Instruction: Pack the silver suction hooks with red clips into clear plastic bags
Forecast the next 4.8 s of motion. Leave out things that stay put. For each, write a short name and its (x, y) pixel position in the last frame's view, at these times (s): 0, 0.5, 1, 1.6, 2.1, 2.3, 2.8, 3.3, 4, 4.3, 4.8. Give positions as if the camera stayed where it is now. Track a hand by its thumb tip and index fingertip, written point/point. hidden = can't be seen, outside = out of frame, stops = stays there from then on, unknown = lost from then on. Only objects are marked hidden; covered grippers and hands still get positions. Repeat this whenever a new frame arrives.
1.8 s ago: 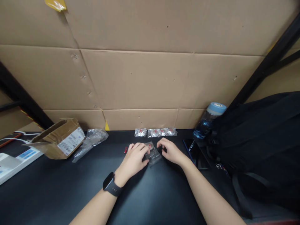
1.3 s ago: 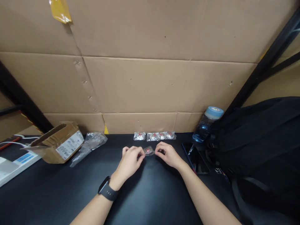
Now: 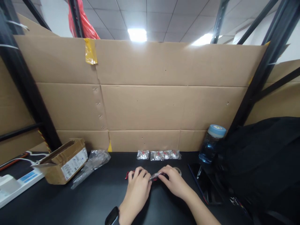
clear plastic bag with silver hook inside: (154, 177) (134, 158) (131, 156) stops
silver suction hook disc: hidden hidden hidden (175, 169) (175, 166) (174, 166) (169, 161) (157, 169) stops
small red clip: hidden (127, 175) (127, 175) (129, 176) (127, 176) (126, 177) (129, 164) (152, 170) stops
left hand: (150, 181)/(153, 181) (130, 159)/(131, 161) (127, 156)/(126, 155) (125, 181)/(126, 179) (124, 179)/(127, 182) (121, 179)/(126, 173) (127, 166)/(128, 167) (151, 172)/(150, 171) (153, 173)/(153, 174) stops
right hand: (160, 175)/(157, 178) (163, 169)/(162, 167) (171, 169)/(169, 165) (177, 178)/(173, 168) (175, 172)/(172, 165) (173, 172)/(170, 163) (167, 171)/(165, 160) (158, 181)/(158, 163) (156, 184)/(157, 166) stops

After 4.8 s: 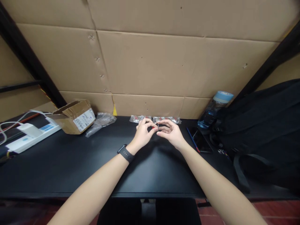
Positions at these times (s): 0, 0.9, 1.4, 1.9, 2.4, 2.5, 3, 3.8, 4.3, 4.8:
silver suction hook disc: (158, 127) (158, 129) (159, 135) stops
silver suction hook disc: hidden hidden hidden hidden hidden hidden hidden (174, 132) (170, 125) (159, 126)
small red clip: (156, 128) (158, 129) (159, 135) (162, 133) (161, 133) (161, 133) (160, 133) (160, 133) (160, 133) hidden
small red clip: hidden hidden hidden hidden hidden hidden hidden hidden (147, 126) (156, 127)
clear plastic bag: hidden hidden hidden hidden (98, 121) (96, 132) (121, 130) stops
left hand: (156, 128)/(157, 128) (155, 128)/(156, 127) (158, 137)/(159, 136) (115, 122)/(113, 117) (98, 127)/(103, 115) (101, 129)/(110, 117) (135, 130)/(139, 125) (137, 128)/(137, 130) (146, 126)/(147, 126) (154, 127)/(153, 129)
right hand: (158, 134)/(160, 123) (159, 129)/(159, 131) (160, 133)/(160, 135) (163, 132)/(163, 134) (163, 132)/(162, 131) (164, 131)/(163, 130) (170, 132)/(168, 127) (174, 135)/(171, 130) (168, 130)/(167, 122) (161, 132)/(161, 123)

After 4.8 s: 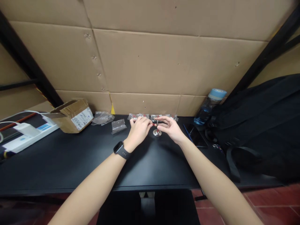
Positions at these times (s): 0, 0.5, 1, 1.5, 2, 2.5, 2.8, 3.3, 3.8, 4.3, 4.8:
right hand: (158, 128)/(158, 120) (155, 129)/(156, 120) (156, 128)/(159, 118) (155, 130)/(158, 119) (155, 131)/(157, 121) (157, 126)/(156, 129) (157, 126)/(155, 129) (157, 128)/(155, 131) (156, 127)/(156, 127) stops

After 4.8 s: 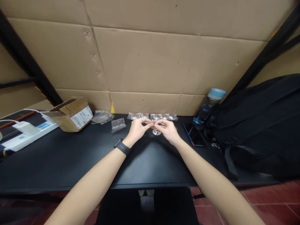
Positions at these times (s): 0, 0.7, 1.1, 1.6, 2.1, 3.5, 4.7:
silver suction hook disc: (154, 125) (154, 125) (153, 126) (153, 124) (153, 124) (152, 140) (153, 142)
small red clip: (153, 126) (153, 126) (151, 127) (151, 123) (151, 124) (151, 138) (153, 139)
left hand: (154, 124)/(153, 123) (151, 125)/(153, 118) (149, 126)/(154, 119) (150, 124)/(153, 119) (151, 124)/(155, 119) (153, 138)/(154, 138) (152, 137)/(152, 138)
right hand: (155, 126)/(155, 125) (155, 126)/(154, 128) (153, 129)/(151, 126) (153, 126)/(152, 121) (154, 124)/(153, 122) (160, 131)/(157, 133) (161, 131)/(159, 132)

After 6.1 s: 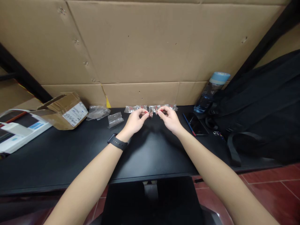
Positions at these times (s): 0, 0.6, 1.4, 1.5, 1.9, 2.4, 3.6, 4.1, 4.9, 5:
silver suction hook disc: (157, 111) (154, 115) (155, 114) (156, 114) (159, 112) (173, 111) (162, 124) hidden hidden hidden
silver suction hook disc: (151, 114) (153, 115) (154, 114) (155, 114) (158, 112) (172, 112) (161, 126) hidden hidden hidden
small red clip: (148, 112) (150, 115) (151, 115) (152, 114) (155, 111) hidden hidden hidden hidden hidden
clear plastic bag: (115, 119) (115, 119) (115, 119) (117, 117) (125, 109) (160, 121) (156, 122) (155, 120) (158, 123) (158, 122)
left hand: (150, 114)/(150, 115) (150, 115)/(150, 114) (137, 114)/(135, 110) (128, 118)/(126, 108) (124, 114)/(123, 115) (162, 137)/(167, 131) (161, 138)/(166, 131) (160, 138)/(165, 131) (153, 124)/(153, 123) (152, 123)/(152, 124)
right hand: (157, 112)/(157, 113) (154, 116)/(155, 109) (153, 121)/(154, 110) (154, 120)/(154, 109) (157, 117)/(158, 107) (167, 117)/(167, 108) (164, 127)/(166, 123) (160, 123)/(165, 121) (164, 123)/(162, 120) (162, 122)/(162, 122)

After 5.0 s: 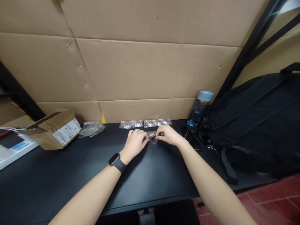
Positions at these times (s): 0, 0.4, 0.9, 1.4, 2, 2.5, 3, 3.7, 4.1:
clear plastic bag: (152, 137) (151, 133) (151, 137) (151, 138) (149, 134) (144, 127) (113, 128) (115, 125) (115, 124)
left hand: (147, 139)/(147, 140) (145, 136)/(145, 132) (143, 140)/(148, 137) (147, 142)/(148, 139) (148, 137)/(149, 135) (140, 128)/(140, 127) (111, 126)/(108, 123) (117, 134)/(120, 128) (117, 131)/(118, 125)
right hand: (157, 137)/(157, 137) (157, 135)/(157, 137) (158, 139)/(151, 133) (156, 142)/(148, 135) (153, 133)/(152, 135) (152, 133)/(151, 127) (154, 136)/(150, 130) (156, 135)/(154, 134) (163, 135)/(161, 130)

